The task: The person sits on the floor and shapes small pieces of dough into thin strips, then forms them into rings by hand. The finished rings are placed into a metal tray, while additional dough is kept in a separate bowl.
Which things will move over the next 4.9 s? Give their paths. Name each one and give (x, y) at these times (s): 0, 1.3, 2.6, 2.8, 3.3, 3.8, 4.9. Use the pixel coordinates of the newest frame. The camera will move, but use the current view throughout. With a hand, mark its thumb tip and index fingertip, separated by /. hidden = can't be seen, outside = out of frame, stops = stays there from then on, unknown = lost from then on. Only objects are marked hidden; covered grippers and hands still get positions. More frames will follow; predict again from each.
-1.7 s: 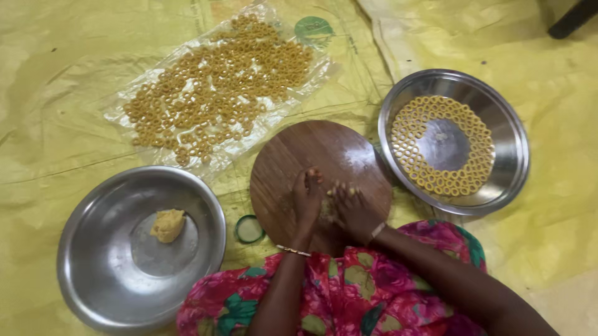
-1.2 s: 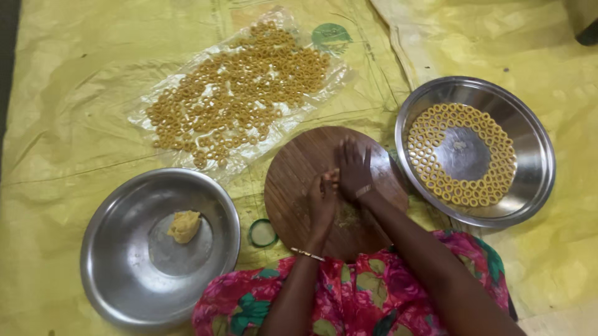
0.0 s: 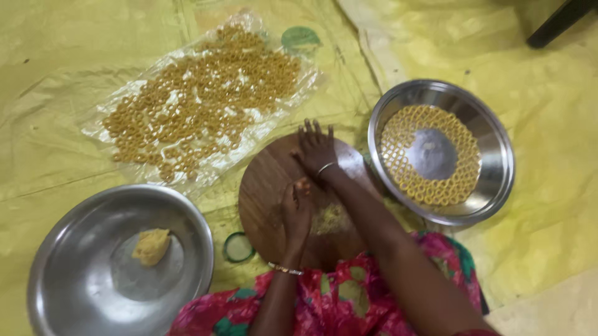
small yellow dough strip: hidden (312, 185) (310, 188) (320, 192) stops
left hand: (300, 184)/(305, 180) (255, 179)/(270, 176) (253, 177)/(272, 175) (255, 177)/(272, 176) (260, 176)/(276, 176) (262, 176)/(278, 175) (318, 197)/(309, 189)
right hand: (295, 152)/(303, 126) (307, 197)/(311, 170) (309, 198)/(315, 170) (349, 192)/(342, 184) (348, 190)/(352, 179) (347, 184)/(346, 178) (341, 198)/(322, 180)

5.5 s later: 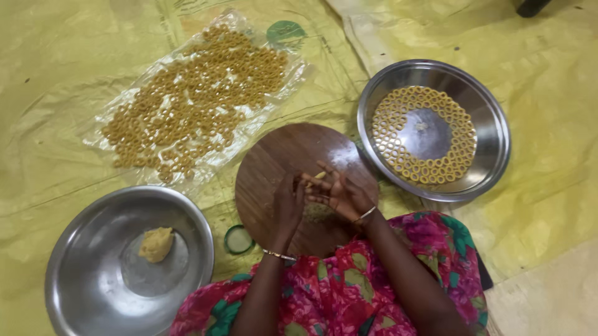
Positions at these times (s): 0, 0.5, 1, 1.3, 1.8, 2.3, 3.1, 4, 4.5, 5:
left hand: (302, 182)/(300, 174) (295, 180)/(297, 177) (294, 180)/(296, 179) (304, 182)/(299, 173) (301, 185)/(301, 178) (302, 180)/(299, 178) (295, 177)/(299, 180) (302, 179)/(303, 178) (297, 177)/(298, 181) (302, 183)/(301, 186)
right hand: (342, 173)/(317, 164) (345, 176)/(314, 166) (344, 174)/(312, 167) (340, 175)/(316, 163) (341, 177)/(317, 165) (340, 176)/(317, 163) (344, 174)/(316, 165) (337, 181)/(321, 168) (336, 177)/(323, 169) (344, 173)/(332, 164)

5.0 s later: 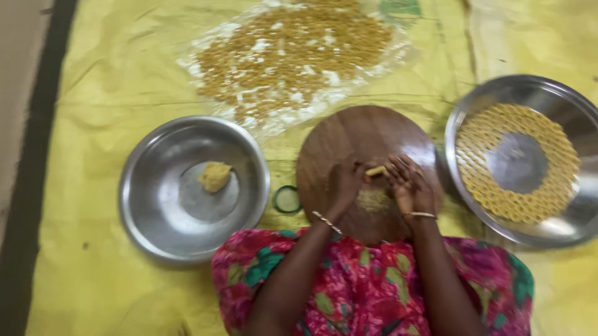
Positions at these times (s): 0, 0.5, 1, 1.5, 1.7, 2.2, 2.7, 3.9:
left hand: (367, 163)/(365, 166) (366, 168)/(365, 164) (374, 176)/(368, 164) (371, 167)/(365, 161) (373, 172)/(364, 166) (367, 162)/(363, 159) (370, 163)/(369, 157) (366, 157)/(370, 159)
right hand: (414, 168)/(403, 154) (413, 168)/(391, 150) (396, 177)/(393, 149) (411, 167)/(396, 148) (390, 178)/(394, 150) (401, 171)/(398, 147) (413, 169)/(401, 146) (420, 170)/(402, 147)

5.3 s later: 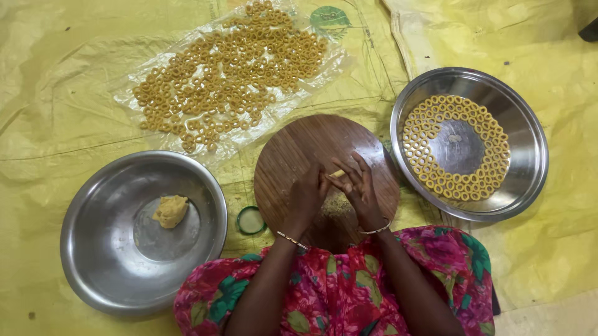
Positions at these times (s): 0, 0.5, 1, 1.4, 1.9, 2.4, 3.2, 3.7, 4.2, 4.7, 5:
left hand: (329, 176)/(322, 170) (326, 174)/(326, 170) (331, 178)/(324, 172) (329, 173)/(333, 176) (328, 171)/(332, 171) (338, 187)/(333, 177) (341, 188)/(335, 180) (336, 174)/(336, 176) (334, 174)/(334, 171) (333, 175)/(331, 180) (331, 174)/(333, 177)
right hand: (347, 185)/(355, 154) (353, 182)/(361, 152) (341, 192)/(355, 157) (362, 173)/(366, 147) (366, 171)/(363, 150) (361, 175)/(363, 152) (362, 173)/(362, 151) (368, 169)/(365, 149) (365, 169)/(367, 148) (356, 172)/(362, 149) (346, 177)/(350, 162)

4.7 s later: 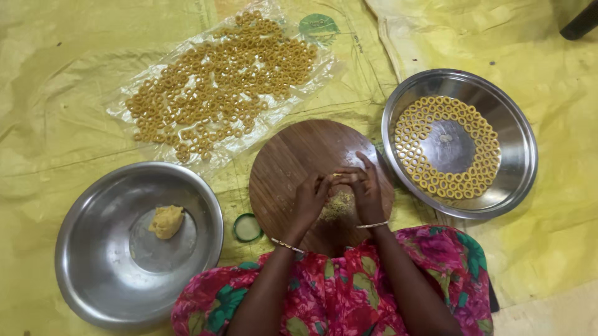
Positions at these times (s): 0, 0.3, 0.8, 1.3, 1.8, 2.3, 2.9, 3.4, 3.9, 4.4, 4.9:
small yellow dough strip: (336, 175) (333, 176) (333, 176) (334, 176) (335, 175) (332, 184) (332, 184) (332, 184) (319, 170) (320, 177) (321, 183)
left hand: (329, 178)/(328, 183) (327, 177)/(329, 180) (324, 176)/(323, 174) (325, 176)/(324, 171) (330, 182)/(327, 177) (339, 201)/(337, 190) (335, 201)/(339, 193) (331, 194)/(335, 180) (311, 179)/(308, 178) (307, 169)/(303, 171) (303, 166)/(301, 165)
right hand: (352, 175)/(357, 152) (342, 180)/(346, 165) (341, 169)/(346, 165) (352, 172)/(345, 174) (340, 195)/(326, 183) (354, 200)/(335, 194) (356, 205)/(336, 193) (355, 195)/(335, 184) (307, 206)/(304, 188) (303, 181)/(300, 158) (296, 165)/(295, 139)

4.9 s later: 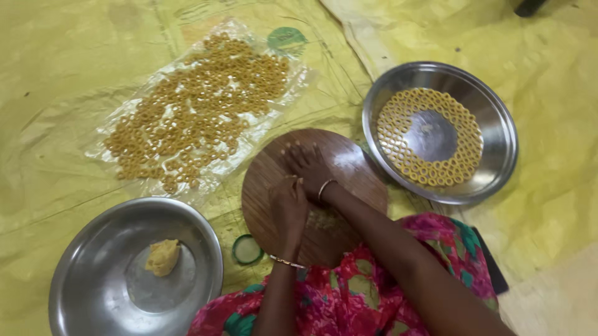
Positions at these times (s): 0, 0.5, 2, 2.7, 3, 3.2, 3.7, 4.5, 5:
small yellow dough strip: (321, 191) (323, 198) (305, 166) (316, 198) (300, 171) (307, 183) (313, 176) hidden hidden
left hand: (301, 178)/(299, 177) (290, 177)/(288, 174) (278, 170)/(274, 163) (276, 174)/(268, 166) (277, 172)/(269, 165) (277, 173)/(271, 164) (279, 177)/(273, 170) (283, 181)/(276, 168) (286, 180)/(274, 163)
right hand: (292, 176)/(287, 151) (322, 229)/(313, 204) (277, 168)/(273, 151) (304, 236)/(297, 210) (268, 179)/(265, 154) (280, 208)/(276, 183) (318, 183)/(316, 174) (312, 214)/(316, 181) (291, 176)/(288, 150)

